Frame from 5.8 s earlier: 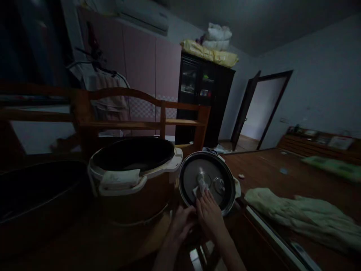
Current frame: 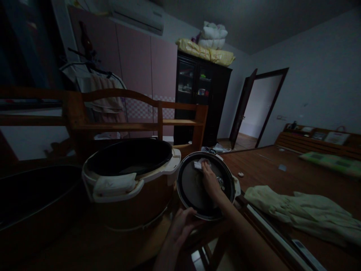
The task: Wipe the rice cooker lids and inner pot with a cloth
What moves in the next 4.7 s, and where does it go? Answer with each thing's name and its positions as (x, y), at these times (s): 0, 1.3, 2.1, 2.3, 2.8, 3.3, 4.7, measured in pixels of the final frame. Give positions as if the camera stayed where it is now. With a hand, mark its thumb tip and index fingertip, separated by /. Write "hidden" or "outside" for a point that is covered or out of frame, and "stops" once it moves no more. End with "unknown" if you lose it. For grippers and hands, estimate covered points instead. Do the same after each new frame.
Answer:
small white wiping cloth: (200, 164) (187, 188) (194, 199) (198, 201) (209, 203) hidden (209, 175)
right hand: (209, 176)/(201, 161) (198, 199)/(181, 192) (206, 208)/(190, 205) (210, 212)/(193, 207) (224, 212)/(206, 210) unknown

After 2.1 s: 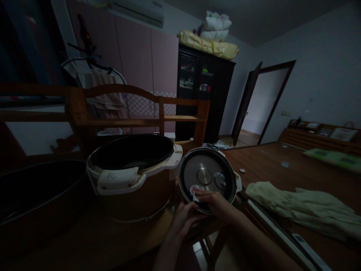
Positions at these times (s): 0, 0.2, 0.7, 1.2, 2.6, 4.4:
small white wiping cloth: (195, 193) (199, 195) (211, 197) hidden (210, 170) hidden
right hand: (207, 202)/(191, 199) (211, 206)/(195, 200) (225, 206)/(207, 204) unknown

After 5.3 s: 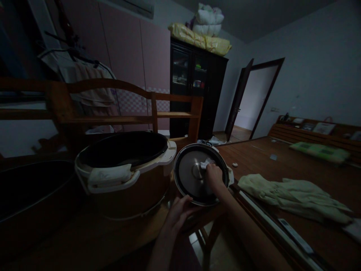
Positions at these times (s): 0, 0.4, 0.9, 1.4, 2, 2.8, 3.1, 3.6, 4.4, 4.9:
small white wiping cloth: (205, 165) (192, 166) (192, 180) (201, 176) (190, 168) (198, 181) (206, 182) (203, 171) (192, 171) (192, 176)
right hand: (211, 169)/(208, 171) (201, 172)/(194, 164) (200, 184)/(190, 177) (211, 187)/(201, 174) (198, 173)/(188, 167) (204, 188)/(193, 182) (213, 187)/(201, 179) (210, 176)/(202, 168) (197, 177)/(188, 167) (197, 181)/(188, 173)

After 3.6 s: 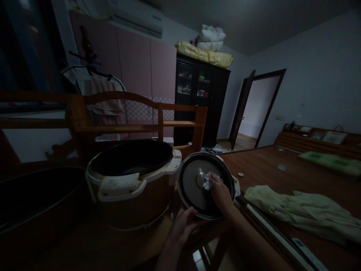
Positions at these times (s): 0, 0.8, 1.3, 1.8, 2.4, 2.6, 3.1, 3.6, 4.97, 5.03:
small white wiping cloth: (208, 181) (197, 180) (197, 186) (200, 190) (204, 194) (203, 194) (193, 183) (202, 176) (210, 188) (215, 181)
right hand: (216, 187)/(207, 178) (202, 187)/(192, 177) (202, 192)/(192, 183) (204, 196)/(194, 186) (209, 200)/(198, 193) (209, 202)/(197, 190) (204, 188)/(194, 177) (213, 182)/(205, 174) (216, 184)/(213, 184) (221, 179)/(217, 178)

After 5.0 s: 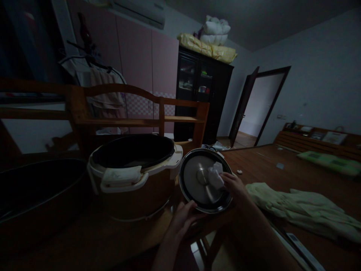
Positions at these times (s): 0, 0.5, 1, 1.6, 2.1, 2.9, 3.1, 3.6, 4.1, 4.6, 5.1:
small white wiping cloth: (215, 176) (209, 169) (209, 167) (198, 163) (187, 175) (200, 196) (205, 196) (215, 193) (211, 199) (195, 194) (195, 166)
right hand: (221, 174)/(217, 174) (217, 175)/(211, 167) (217, 175)/(211, 165) (208, 171)/(199, 161) (196, 183)/(182, 174) (210, 201)/(198, 205) (215, 202)/(204, 206) (224, 198)/(213, 197) (219, 199)/(216, 202) (202, 201)/(187, 197) (202, 170)/(192, 162)

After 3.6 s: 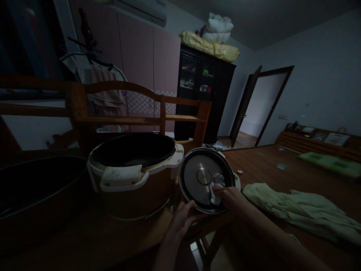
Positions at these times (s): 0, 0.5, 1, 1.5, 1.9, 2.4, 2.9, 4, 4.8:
small white wiping cloth: (215, 193) (212, 200) (196, 194) (196, 165) (210, 167) (206, 166) (190, 176) (211, 187) (214, 171)
left hand: (195, 203)/(191, 205) (196, 203)/(192, 205) (197, 202)/(195, 199) (196, 203)/(192, 204) stops
right hand: (225, 199)/(214, 198) (220, 200)/(216, 203) (202, 201)/(188, 197) (203, 170)/(193, 161) (218, 172)/(210, 162) (213, 171)/(209, 163) (198, 183)/(186, 173) (221, 193)/(209, 184) (219, 174)/(213, 167)

